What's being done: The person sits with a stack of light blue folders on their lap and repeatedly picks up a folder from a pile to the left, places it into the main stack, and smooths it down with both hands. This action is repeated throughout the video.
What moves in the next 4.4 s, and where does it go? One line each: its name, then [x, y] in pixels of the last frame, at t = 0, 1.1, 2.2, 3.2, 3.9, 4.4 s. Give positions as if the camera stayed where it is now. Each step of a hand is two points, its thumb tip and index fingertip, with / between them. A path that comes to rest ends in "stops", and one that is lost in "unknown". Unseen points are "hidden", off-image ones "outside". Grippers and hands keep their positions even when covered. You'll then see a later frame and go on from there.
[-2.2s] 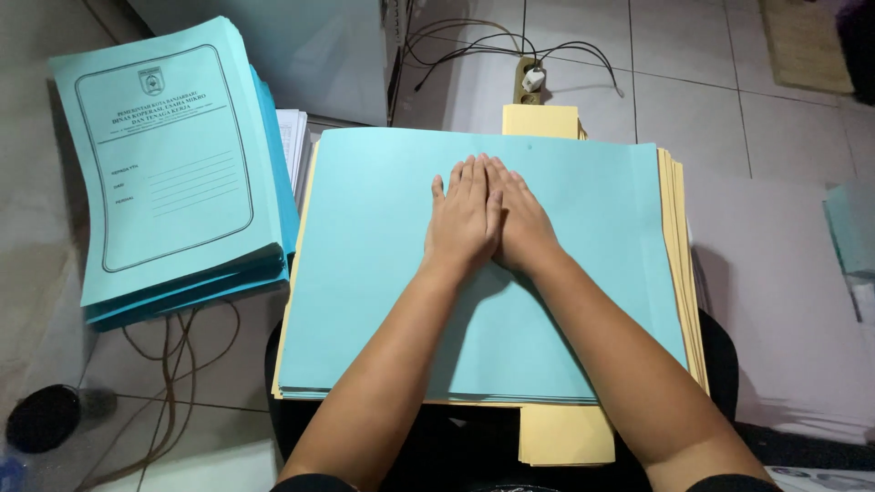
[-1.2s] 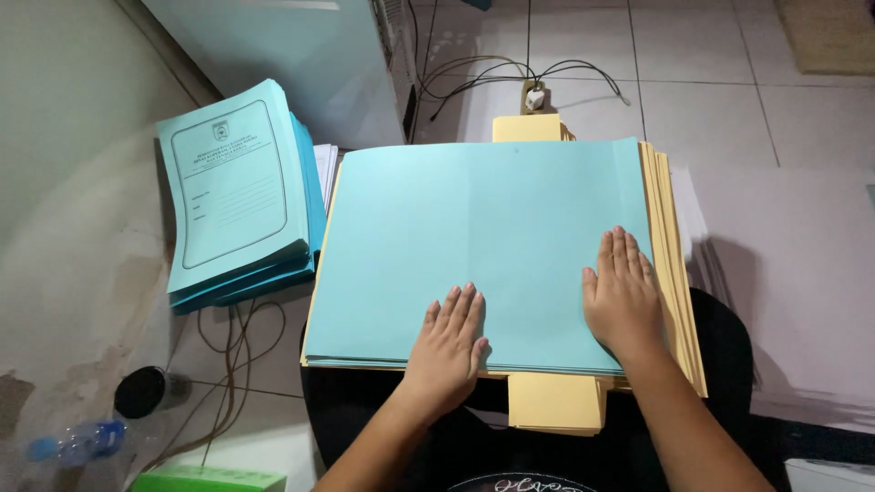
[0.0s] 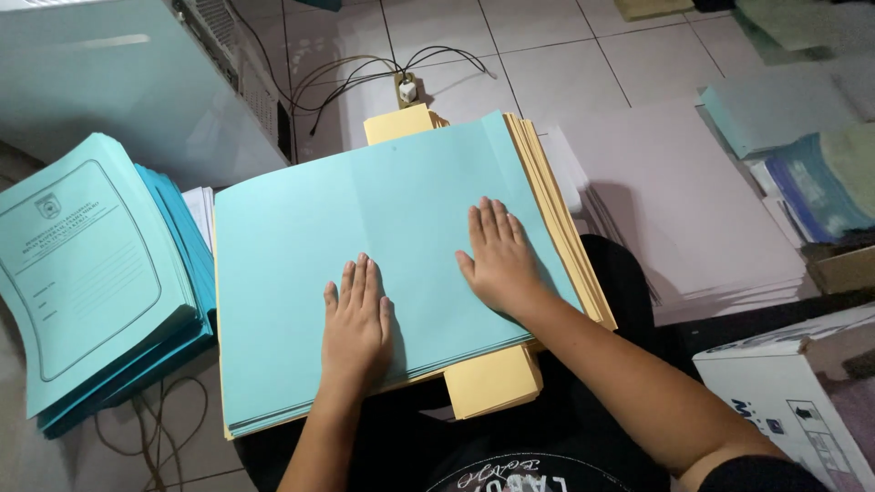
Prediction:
light blue printed folder: [82, 271] [82, 271] [82, 271] [73, 265] [457, 238] [453, 239]
left hand: [386, 299]/[374, 264] [394, 227]/[363, 203] [205, 283]/[170, 267] [124, 294]/[135, 291] [393, 265]/[387, 245] [390, 277]/[372, 232]
right hand: [459, 253]/[474, 213] [458, 177]/[485, 147] [292, 313]/[296, 263] [292, 315]/[294, 264] [527, 254]/[530, 211] [520, 264]/[532, 220]

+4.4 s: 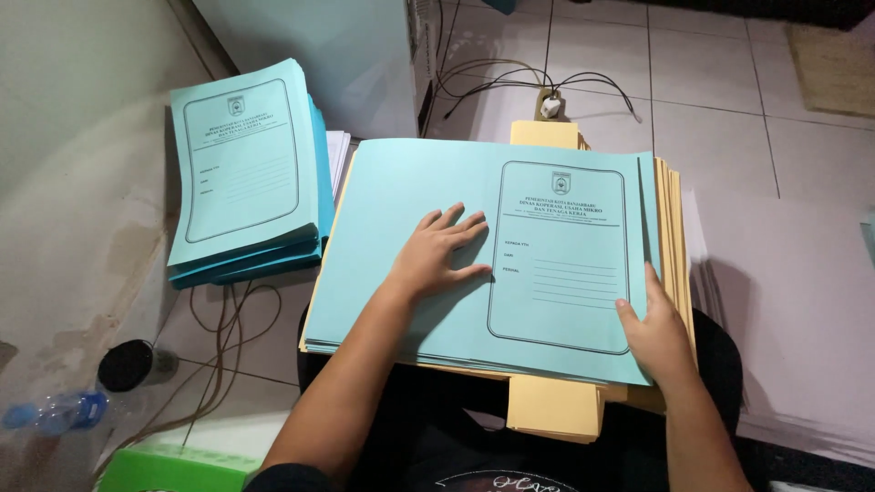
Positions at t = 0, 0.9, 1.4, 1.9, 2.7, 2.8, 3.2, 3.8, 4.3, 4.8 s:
light blue printed folder: [561, 260] [552, 259] [563, 244] [480, 254] [501, 254] [490, 253] [479, 255] [499, 253] stops
left hand: [490, 271]/[488, 224] [491, 281]/[488, 230] [483, 256]/[488, 231] [298, 189]/[341, 158] [509, 204]/[504, 182] [509, 202]/[504, 182] [514, 213]/[507, 185] [530, 218]/[521, 181] stops
right hand: [622, 309]/[649, 271] [609, 306]/[642, 266] [628, 246]/[594, 236] [461, 299]/[471, 258] [562, 292]/[581, 259] [589, 301]/[597, 263] [606, 319]/[634, 288] [598, 187]/[626, 167] [596, 317]/[627, 283] [592, 169]/[626, 156]

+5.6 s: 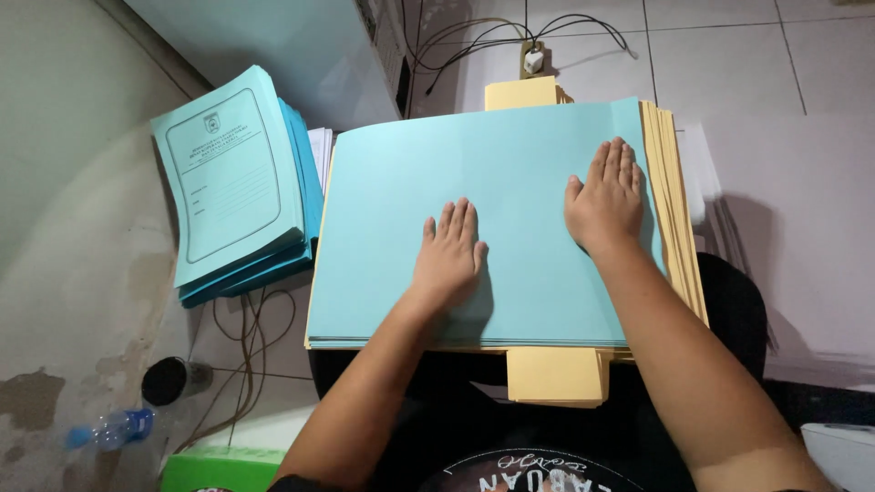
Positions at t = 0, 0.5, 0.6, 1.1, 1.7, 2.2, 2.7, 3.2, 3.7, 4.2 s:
light blue printed folder: [224, 175] [224, 175] [224, 175] [224, 175] [225, 174] [243, 210] [421, 174] [560, 222] stops
left hand: [482, 242]/[471, 210] [486, 139]/[464, 108] [482, 170]/[465, 138] [472, 317]/[467, 270] [289, 235]/[273, 210] [326, 283]/[285, 206] [471, 301]/[492, 262] [471, 236]/[470, 198] [478, 260]/[471, 201] [485, 261]/[474, 207]
right hand: [574, 179]/[606, 148] [580, 180]/[611, 149] [579, 180]/[610, 150] [497, 226]/[514, 186] [410, 239]/[418, 200] [409, 239]/[416, 200] [480, 231]/[488, 227] [616, 258]/[621, 235] [609, 262]/[638, 224] [619, 250]/[646, 209]

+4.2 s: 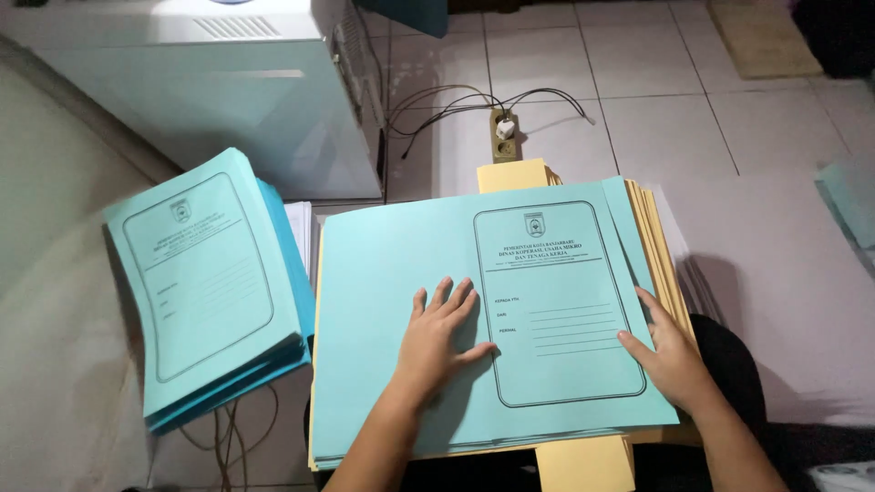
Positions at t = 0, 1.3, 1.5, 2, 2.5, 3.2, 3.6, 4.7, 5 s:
light blue printed folder: [558, 303] [550, 303] [549, 303] [550, 302] [539, 304] [528, 307] [517, 307] [492, 317] [494, 319]
left hand: [491, 348]/[474, 293] [487, 363]/[472, 292] [485, 362]/[472, 291] [481, 364]/[471, 304] [496, 298]/[508, 313] [493, 315]/[502, 321] [482, 314]/[483, 324] [489, 273]/[475, 240] [492, 273]/[476, 241]
right hand: [621, 332]/[637, 287] [621, 346]/[638, 303] [617, 348]/[636, 301] [624, 336]/[635, 296] [537, 388]/[535, 324] [536, 390]/[541, 317] [567, 359]/[551, 322] [545, 355]/[550, 310] [614, 357]/[609, 307]

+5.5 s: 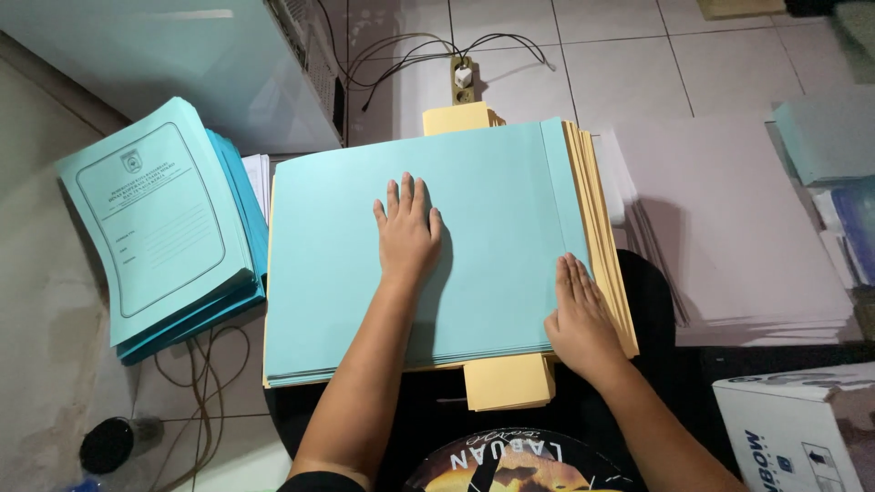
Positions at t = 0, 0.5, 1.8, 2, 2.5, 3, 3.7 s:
left hand: [434, 213]/[421, 181] [438, 215]/[421, 182] [452, 220]/[424, 185] [451, 217]/[422, 183] [450, 216]/[421, 183] [452, 214]/[414, 183] [449, 236]/[431, 200]
right hand: [561, 315]/[561, 264] [561, 290]/[575, 256] [505, 151]/[526, 124] [502, 192]/[529, 161] [506, 218]/[532, 182] [505, 195]/[531, 164] [510, 267]/[538, 226]

